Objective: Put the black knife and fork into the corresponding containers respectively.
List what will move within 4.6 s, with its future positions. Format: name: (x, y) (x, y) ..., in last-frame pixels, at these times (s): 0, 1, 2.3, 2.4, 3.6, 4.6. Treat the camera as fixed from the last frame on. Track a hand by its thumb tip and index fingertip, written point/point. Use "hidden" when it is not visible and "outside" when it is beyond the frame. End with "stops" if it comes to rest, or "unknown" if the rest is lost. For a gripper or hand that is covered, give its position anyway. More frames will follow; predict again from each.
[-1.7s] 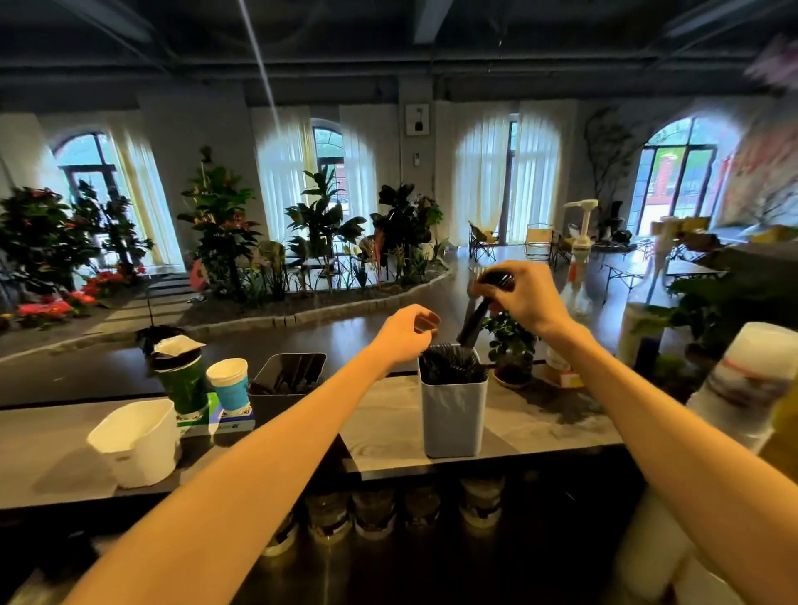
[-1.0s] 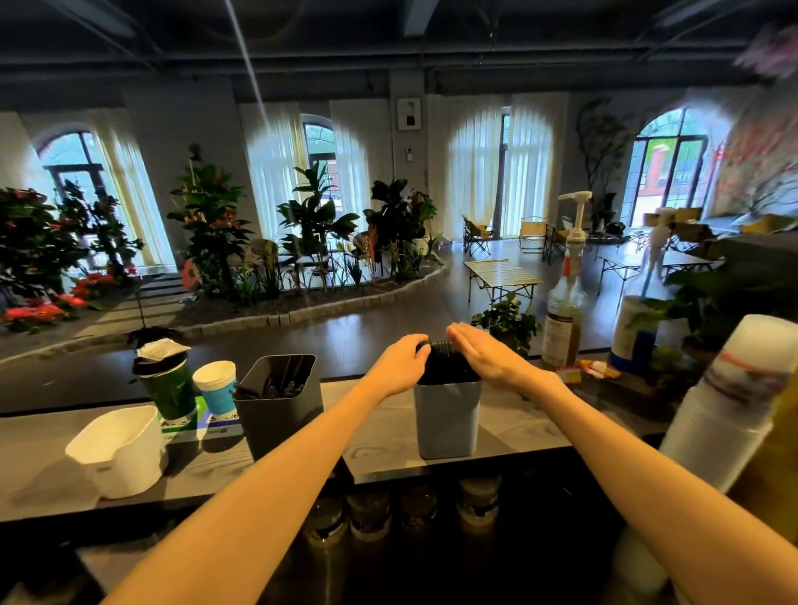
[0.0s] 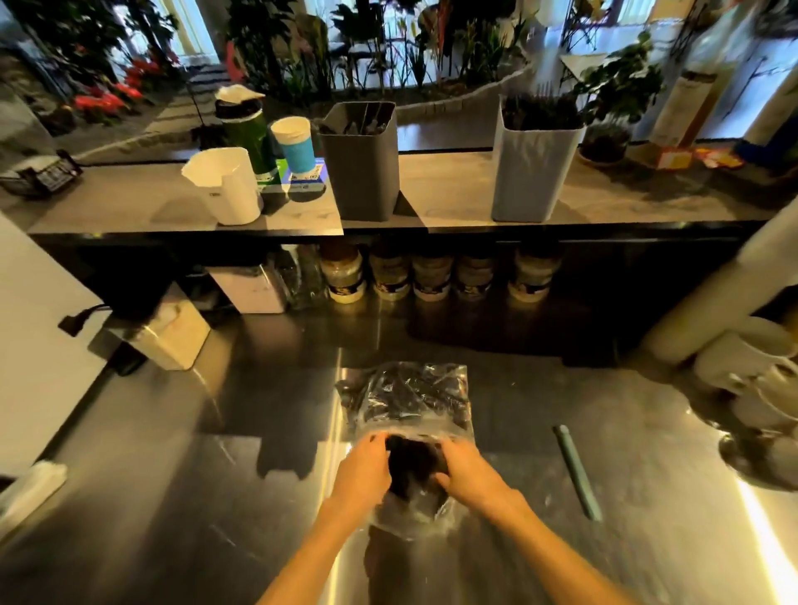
bunch of black plastic cutlery: hidden (445, 455) (407, 387) (404, 383) (380, 344) (383, 334)
left hand: (387, 453)/(392, 441) (427, 476)/(448, 421) (403, 347)/(416, 353) (396, 347)/(408, 352) (403, 339)/(406, 363) (404, 338)/(402, 364)
right hand: (433, 480)/(436, 448) (460, 459)/(471, 478) (423, 425)/(423, 415) (426, 422)/(426, 417) (481, 418)/(464, 432) (446, 348)/(444, 334)

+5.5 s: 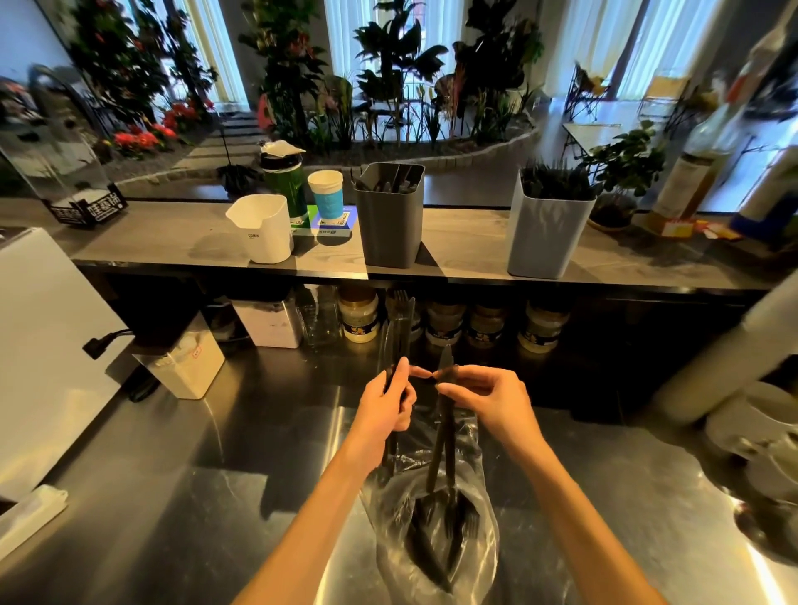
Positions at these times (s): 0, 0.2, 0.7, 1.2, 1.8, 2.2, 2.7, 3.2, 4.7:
bunch of black plastic cutlery: (394, 368) (385, 331) (333, 198) (325, 188) (360, 179) (400, 169) (466, 165) (470, 145) hidden
pair of black plastic knives: (444, 424) (431, 376) (407, 110) hidden hidden hidden hidden hidden hidden
black plastic fork: hidden hidden hidden hidden (378, 120) (436, 99) (591, 112) hidden hidden
left hand: (407, 363)/(428, 377) (393, 332)/(414, 346) (338, 198)/(361, 213) (332, 178)/(355, 181) (357, 165)/(381, 183) (400, 184)/(414, 194) (470, 171)/(481, 197) (479, 144)/(490, 175) (364, 170)/(377, 165)
right hand: (441, 389)/(440, 373) (434, 342)/(433, 330) (425, 80)/(429, 64) (378, 133)/(384, 125) (367, 142)/(365, 137) (440, 78)/(433, 81) (634, 62)/(625, 56) (538, 109)/(529, 110) (435, 138)/(424, 152)

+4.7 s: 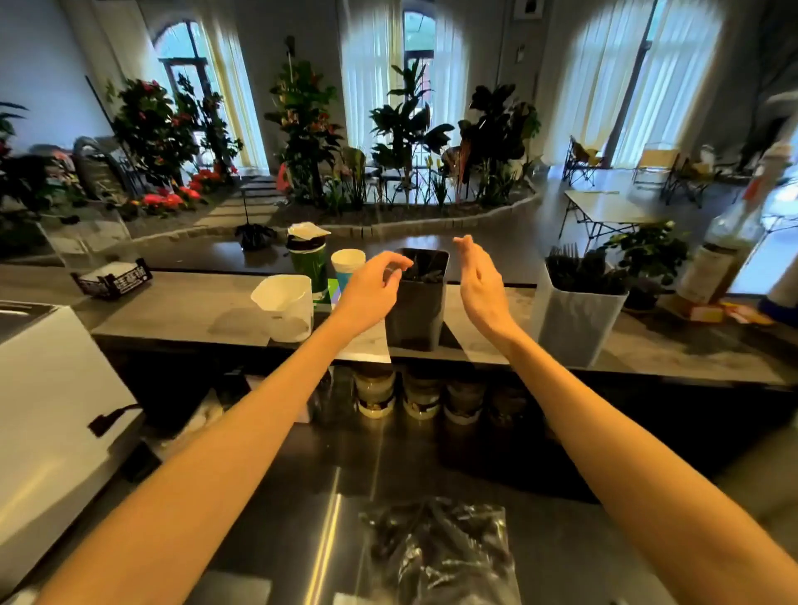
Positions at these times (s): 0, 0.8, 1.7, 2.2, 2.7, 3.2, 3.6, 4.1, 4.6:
clear plastic bag: (449, 584) outside outside outside stops
bunch of black plastic knives: hidden hidden outside outside outside (490, 562) (469, 553) (470, 542) (511, 487)
pair of black plastic forks: hidden hidden hidden hidden outside (514, 603) (507, 578) (544, 550) (568, 459)
left hand: (395, 272)/(407, 265) outside/(423, 595) outside/(455, 583) outside/(523, 603) outside (516, 596)/(519, 602) (509, 583)/(513, 593) (480, 538)/(502, 551) (538, 493)/(551, 504)
right hand: (466, 244)/(452, 252) outside outside outside (513, 541)/(525, 575) (538, 478)/(518, 529) (508, 542)/(493, 524) (536, 491)/(518, 504) (578, 412)/(553, 443)

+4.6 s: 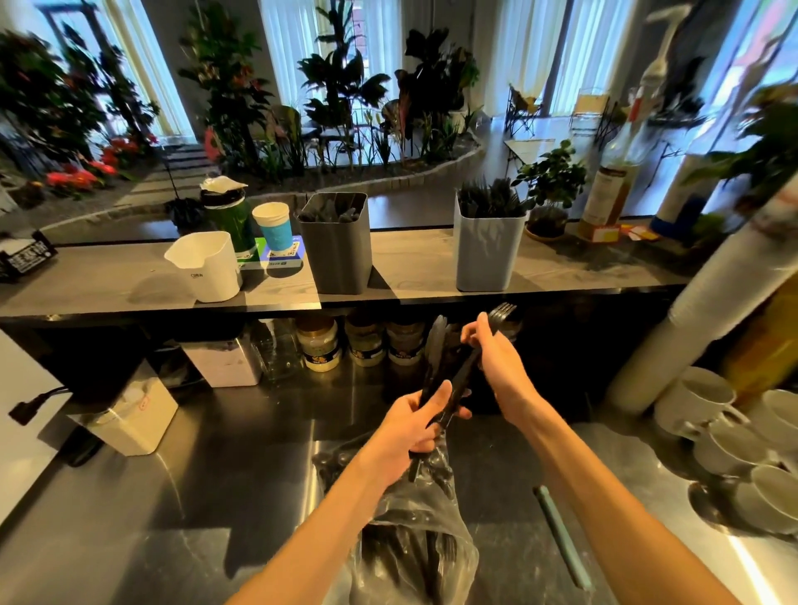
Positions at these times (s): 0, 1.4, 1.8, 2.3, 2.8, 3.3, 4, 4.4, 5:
clear plastic bag: (414, 549) (414, 549) (414, 549) (414, 549) (414, 549) (392, 565) (390, 562) (385, 560) (389, 573)
bunch of black plastic knives: (428, 387) (396, 176) (358, 138) (324, 188) hidden hidden hidden hidden hidden
bunch of black plastic knives: hidden hidden hidden hidden hidden hidden (378, 531) (415, 528) (408, 484)
left hand: (448, 386)/(463, 396) (404, 171)/(426, 188) (363, 150)/(383, 160) (296, 167)/(311, 152) (333, 288)/(337, 278) (390, 539)/(400, 533) (355, 507)/(373, 508) (345, 480)/(365, 479) (384, 451)/(393, 444)
right hand: (480, 314)/(461, 344) (412, 125)/(413, 129) (362, 108)/(361, 108) (318, 178)/(327, 169) (349, 262)/(348, 258) (422, 559)/(430, 542) (387, 554)/(391, 554) (411, 536)/(415, 551) (412, 489)/(404, 525)

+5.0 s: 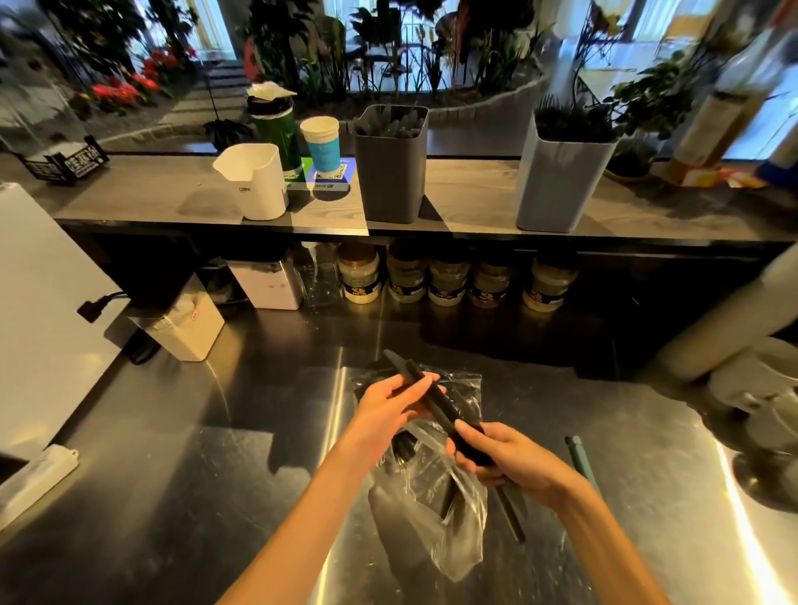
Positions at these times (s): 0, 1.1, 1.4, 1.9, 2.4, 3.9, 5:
bunch of black plastic knives: (449, 418) (419, 384) (404, 391) (426, 411) (411, 408) (464, 282) (398, 116)
left hand: (427, 384)/(436, 379) (386, 372)/(388, 372) (378, 376)/(387, 375) (425, 383)/(445, 393) (423, 375)/(440, 402) (486, 283)/(486, 281) (390, 111)/(394, 97)
right hand: (454, 423)/(443, 455) (458, 405)/(470, 390) (478, 387)/(485, 381) (456, 364)/(455, 375) (459, 358)/(435, 358) (506, 238)/(499, 233) (514, 34)/(529, 13)

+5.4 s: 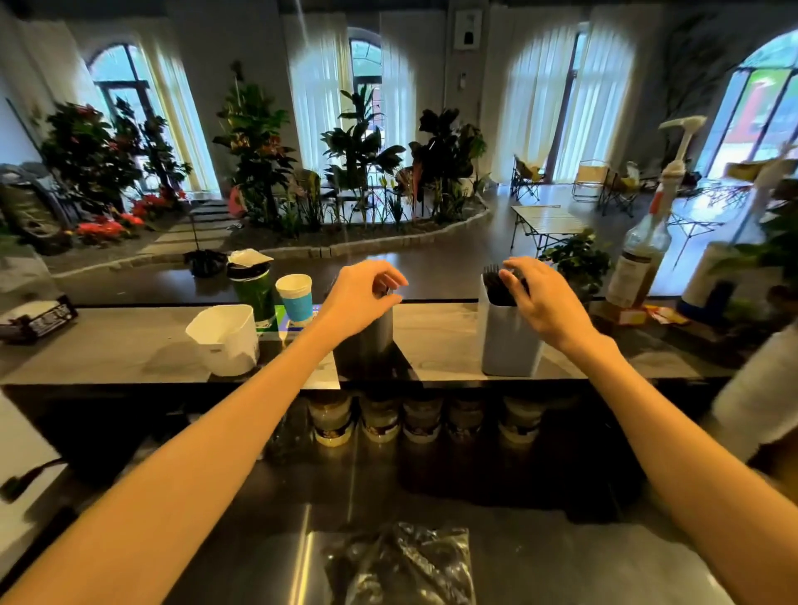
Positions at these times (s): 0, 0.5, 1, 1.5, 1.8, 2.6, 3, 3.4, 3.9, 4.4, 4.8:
pair of black plastic knives: hidden hidden outside outside outside (436, 597) (425, 588) (412, 536) (368, 392) (371, 244) hidden
black plastic fork: hidden hidden hidden hidden hidden (446, 596) (445, 588) (422, 532) (379, 419) (396, 248) (408, 274)
left hand: (397, 299)/(400, 287) outside outside outside outside outside outside (408, 564)/(428, 567) (363, 427)/(378, 415) (317, 283)/(334, 276) (344, 285)/(347, 272)
right hand: (502, 275)/(505, 269) outside outside outside outside (441, 583)/(434, 569) (458, 556)/(451, 538) (437, 489)/(428, 475) (388, 351)/(387, 343) (383, 199)/(375, 184) (405, 238)/(402, 223)

